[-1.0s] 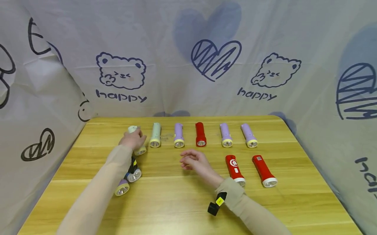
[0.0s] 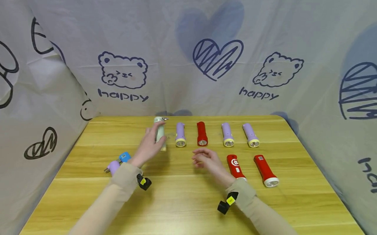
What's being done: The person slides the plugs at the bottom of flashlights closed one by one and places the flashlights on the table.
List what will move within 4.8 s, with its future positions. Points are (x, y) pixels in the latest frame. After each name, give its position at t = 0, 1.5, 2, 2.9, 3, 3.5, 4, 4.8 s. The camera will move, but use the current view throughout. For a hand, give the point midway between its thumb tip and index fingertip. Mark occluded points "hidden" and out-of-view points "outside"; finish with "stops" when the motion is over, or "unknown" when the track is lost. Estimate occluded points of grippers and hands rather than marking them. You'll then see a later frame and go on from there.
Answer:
pale green flashlight: (160, 133) (188, 151) (187, 152) (187, 153) stops
left hand: (166, 128) (191, 150) (190, 152) stops
right hand: (193, 153) (202, 135) (199, 139) (197, 141) stops

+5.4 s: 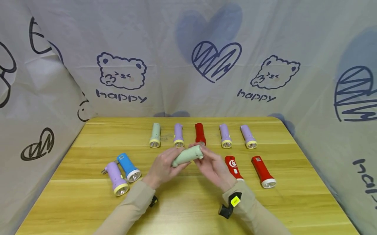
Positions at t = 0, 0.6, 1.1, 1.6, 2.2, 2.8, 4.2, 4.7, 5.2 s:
pale green flashlight: (186, 156) (187, 156) (191, 156) (192, 159) (192, 160) (197, 161) (204, 167) stops
left hand: (187, 154) (188, 155) (190, 156) (192, 159) (193, 159) (196, 161) (203, 164) stops
right hand: (196, 144) (197, 143) (200, 143) (199, 143) (216, 142) (223, 150) (221, 161) stops

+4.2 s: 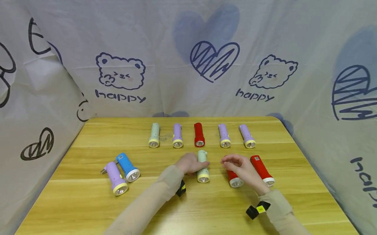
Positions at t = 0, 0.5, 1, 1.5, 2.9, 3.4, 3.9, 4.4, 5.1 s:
blue flashlight: (128, 167) (128, 167) (128, 167) (128, 167) (128, 167) (128, 167) (130, 168) (133, 165) (145, 161)
left hand: (202, 164) (201, 165) (202, 164) (197, 161) (132, 150) (136, 152) (141, 156) (145, 159) (156, 156)
right hand: (220, 160) (220, 160) (219, 159) (217, 160) (173, 167) (172, 169) (172, 171) (173, 173) (175, 172)

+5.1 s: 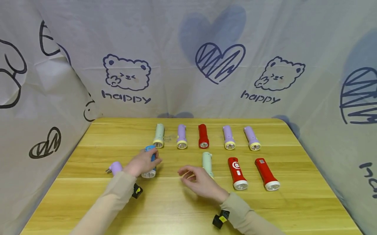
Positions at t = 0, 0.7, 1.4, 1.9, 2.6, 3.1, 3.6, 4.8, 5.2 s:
blue flashlight: (150, 162) (169, 155) (183, 152) (184, 151) (185, 154) stops
left hand: (160, 157) (176, 146) (185, 143) (188, 148) (190, 151) stops
right hand: (179, 173) (187, 163) (197, 151) (198, 147) (192, 148) (191, 148) (191, 147) (194, 148) (194, 148)

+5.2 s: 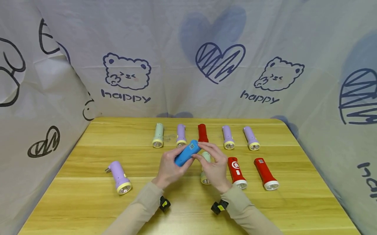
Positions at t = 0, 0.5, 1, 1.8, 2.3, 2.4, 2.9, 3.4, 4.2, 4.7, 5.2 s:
blue flashlight: (187, 153) (188, 152) (186, 152) (188, 152) (190, 152) (190, 153) (190, 162) (187, 163) (184, 165) stops
left hand: (191, 151) (191, 150) (189, 149) (192, 151) (193, 151) (194, 151) (195, 157) (191, 155) (185, 160) stops
right hand: (194, 147) (195, 146) (194, 145) (195, 146) (197, 145) (198, 146) (197, 149) (201, 149) (203, 156) (197, 169) (197, 169)

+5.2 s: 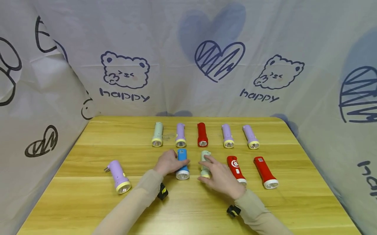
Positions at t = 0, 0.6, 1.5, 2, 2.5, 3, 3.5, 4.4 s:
lavender flashlight with yellow rim: (120, 177) (120, 177) (120, 177) (120, 177) (120, 177) (120, 177) (121, 178) (141, 168)
left hand: (183, 159) (184, 160) (170, 149) (142, 147) (126, 155) (128, 161) (130, 167) (152, 161)
right hand: (196, 168) (199, 170) (197, 159) (189, 153) (178, 156) (173, 160) (172, 162) (176, 160)

